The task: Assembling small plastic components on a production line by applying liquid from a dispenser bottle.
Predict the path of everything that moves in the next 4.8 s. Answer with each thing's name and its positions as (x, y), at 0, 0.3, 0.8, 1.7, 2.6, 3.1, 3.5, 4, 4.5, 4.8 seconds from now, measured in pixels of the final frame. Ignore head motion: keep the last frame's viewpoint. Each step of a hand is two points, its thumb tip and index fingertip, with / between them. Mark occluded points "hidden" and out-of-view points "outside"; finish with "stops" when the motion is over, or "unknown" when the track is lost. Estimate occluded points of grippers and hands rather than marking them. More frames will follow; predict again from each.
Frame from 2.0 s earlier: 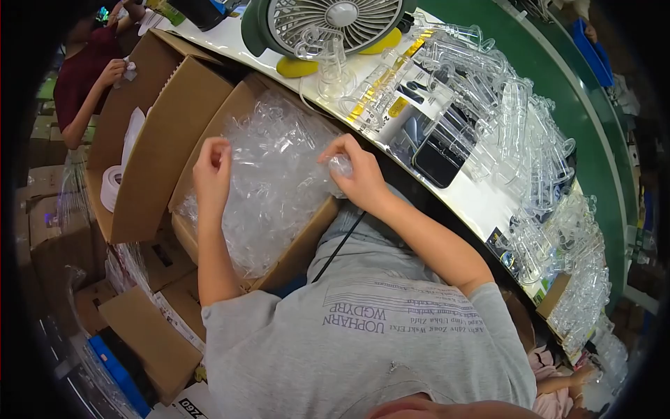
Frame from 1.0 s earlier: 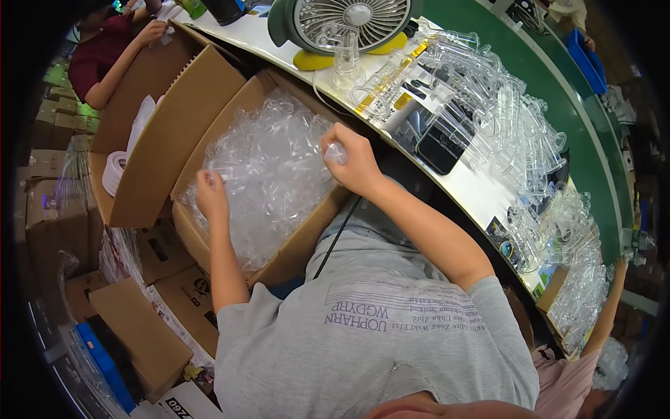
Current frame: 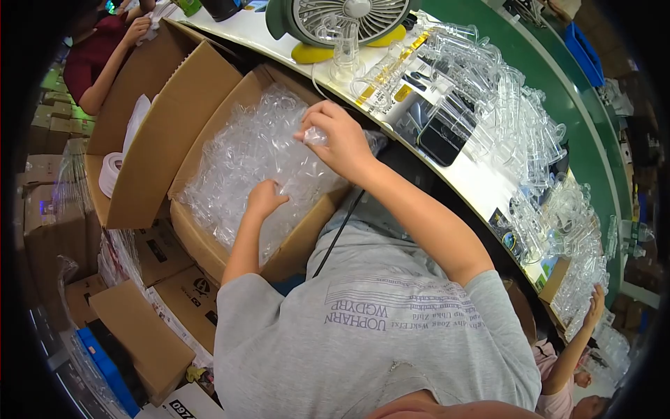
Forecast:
clear plastic bag: (293, 157) (301, 139) (278, 181) (286, 166) (263, 174) (281, 164) (270, 175) (283, 177) (293, 173) (303, 181)
left hand: (285, 200)/(276, 190) (245, 191)/(242, 190) (228, 162)/(236, 163) (214, 164)/(223, 166) (221, 162)/(223, 163) (274, 210)/(270, 198) (197, 177)/(199, 179) (231, 172)/(234, 175) (250, 181)/(240, 175) (256, 231)/(255, 209)
right hand: (301, 137)/(311, 128) (317, 120)/(330, 113) (294, 180)/(284, 171) (314, 154)/(310, 144) (280, 165)/(275, 153) (285, 147)/(297, 143) (301, 160)/(296, 147) (288, 180)/(288, 179) (285, 188)/(287, 175) (280, 187)/(279, 171)

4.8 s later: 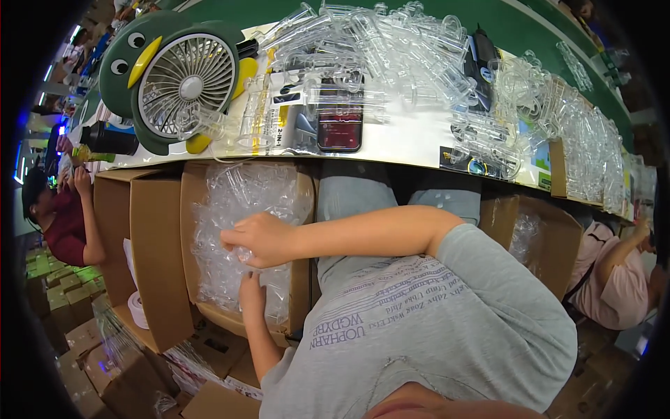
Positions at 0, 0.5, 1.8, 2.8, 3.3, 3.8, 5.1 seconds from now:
clear plastic bag: (239, 253) (244, 262) (289, 242) (527, 244) (525, 241) (537, 239) (537, 239)
left hand: (269, 289)/(258, 273) (272, 311)/(268, 286) (217, 207)/(214, 199) (236, 157)/(208, 143) (227, 140)/(206, 134) (237, 131)/(223, 125) (255, 105)/(239, 89)
right hand: (244, 257)/(233, 248) (245, 277)/(237, 264) (349, 271)/(337, 238) (510, 232)/(528, 220) (522, 255)/(522, 254) (451, 220)/(435, 197) (236, 133)/(231, 123)

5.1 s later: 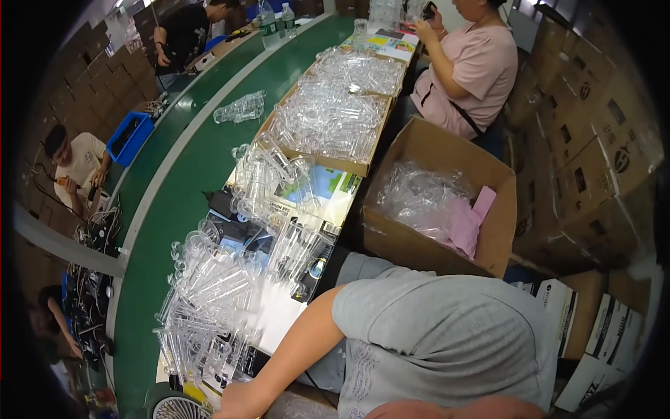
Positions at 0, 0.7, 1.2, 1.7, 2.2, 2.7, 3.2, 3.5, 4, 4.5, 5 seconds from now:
black dispenser bottle: (223, 202) (223, 202) (223, 202) (223, 202) (223, 202) (234, 202) (194, 178) (215, 139) (204, 237) stops
clear flared plastic tube: hidden (338, 208) (322, 212) (299, 251) (213, 350) (209, 378) (199, 357) (193, 323) (201, 331) (202, 329) (204, 337)
clear flared plastic tube: hidden (290, 322) (276, 305) (272, 305) (265, 320) stops
left hand: (219, 397)/(202, 398) (300, 342)/(270, 330) (294, 326)/(266, 312) (292, 317)/(257, 307) (238, 341)/(187, 340) (234, 369)/(185, 373) (227, 350)/(179, 347) (221, 324)/(176, 316) (218, 317)/(182, 325) (217, 315)/(184, 323) (220, 322)/(184, 334)
right hand: outside/(226, 418) (363, 197)/(338, 190) (344, 183)/(323, 184) (322, 229)/(303, 228) (214, 194)/(205, 194) (231, 194)/(225, 207) (210, 182)/(179, 173) (223, 133)/(207, 122) (197, 250)/(183, 226) (195, 252)/(181, 234) (191, 245)/(179, 231)

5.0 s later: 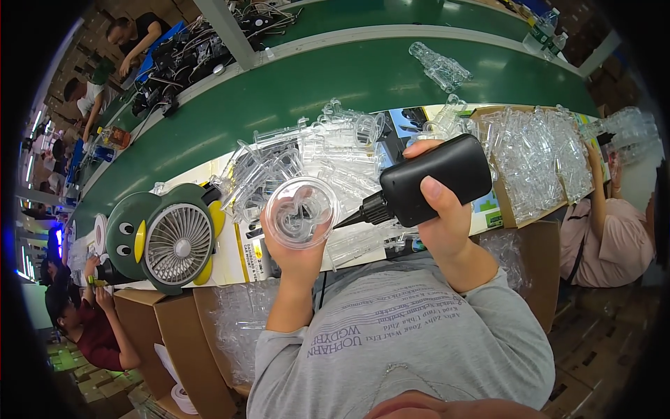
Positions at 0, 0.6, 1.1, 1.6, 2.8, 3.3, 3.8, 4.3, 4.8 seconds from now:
black dispenser bottle: (431, 181) (442, 182) (442, 178) (438, 178) (434, 175) (417, 176) (424, 173) (453, 123) (395, 138)
clear flared plastic tube: (301, 213) (299, 222) (301, 225) (302, 228) (299, 223) (301, 240) (306, 251) (271, 240) (256, 232)
left hand: (329, 216)/(287, 195) (330, 222)/(284, 202) (333, 226)/(283, 202) (331, 228)/(279, 203) (304, 233)/(273, 201) (290, 244)/(283, 209) (294, 253)/(296, 219) (268, 246)/(263, 214) (254, 239)/(242, 207)
right hand: (424, 181)/(413, 148) (433, 186)/(427, 147) (434, 181)/(429, 143) (428, 182)/(418, 147) (422, 181)/(416, 145) (408, 184)/(388, 156) (418, 178)/(396, 151) (424, 127)/(429, 92) (404, 126)/(386, 117)

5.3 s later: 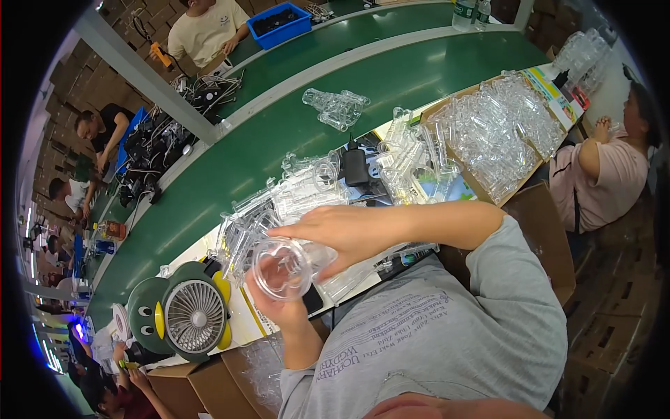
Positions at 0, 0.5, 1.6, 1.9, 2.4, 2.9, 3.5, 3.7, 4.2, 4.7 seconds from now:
clear flared plastic tube: (285, 268) (342, 93) (317, 292) (313, 268) (332, 270) (355, 268) (328, 305) (315, 297) (226, 298) (220, 118)
clear plastic rocket-shaped body: (337, 107) (337, 107) (223, 282) (227, 303) (244, 299) (285, 337) (293, 360) (286, 351) (202, 355) (192, 160)
left hand: (297, 275)/(264, 256) (252, 281)/(233, 260) (197, 266)/(203, 240) (178, 309)/(178, 267) (185, 327)/(177, 278) outside/(219, 395) outside outside/(229, 396) (302, 371)/(231, 353) (218, 349)/(181, 323)
right hand: (322, 280)/(276, 239) (327, 97)/(328, 100) (362, 264)/(335, 249) (358, 270)/(331, 236) (355, 277)/(330, 249) (354, 277)/(329, 252) (335, 314)/(311, 315) (331, 303)/(310, 297) (328, 303)/(279, 294) (285, 124)/(242, 119)

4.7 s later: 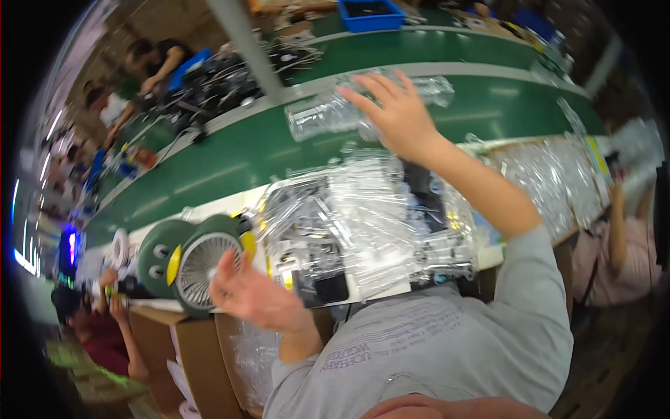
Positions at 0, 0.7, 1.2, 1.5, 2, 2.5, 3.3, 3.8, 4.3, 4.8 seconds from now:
black dispenser bottle: (418, 176) (418, 176) (418, 176) (418, 176) (418, 176) (418, 176) (418, 176) (421, 178) (420, 166) (510, 176)
clear flared plastic tube: (422, 93) (450, 99) (464, 109) stops
clear plastic rocket-shaped body: (340, 113) (397, 102) (419, 108) stops
clear flared plastic tube: (379, 160) (379, 160) (379, 160) (380, 153) (381, 149) (379, 150) (349, 249) (291, 270) (284, 273) (339, 254)
left hand: (251, 319)/(210, 277) (245, 301)/(228, 280) (269, 285)/(259, 263) (275, 288)/(261, 264) (279, 284)/(271, 262) (278, 285)/(270, 264) (351, 243)/(317, 215) (321, 266)/(286, 240) (316, 267)/(280, 242) (367, 254)/(335, 232)
right hand: (382, 112)/(346, 91) (400, 111)/(373, 93) (395, 151)/(386, 148) (399, 151)/(398, 150) (403, 148)/(398, 146) (400, 150)/(397, 148) (381, 225)/(370, 222) (427, 170)/(422, 168) (435, 160)/(424, 150) (518, 178)/(502, 136)

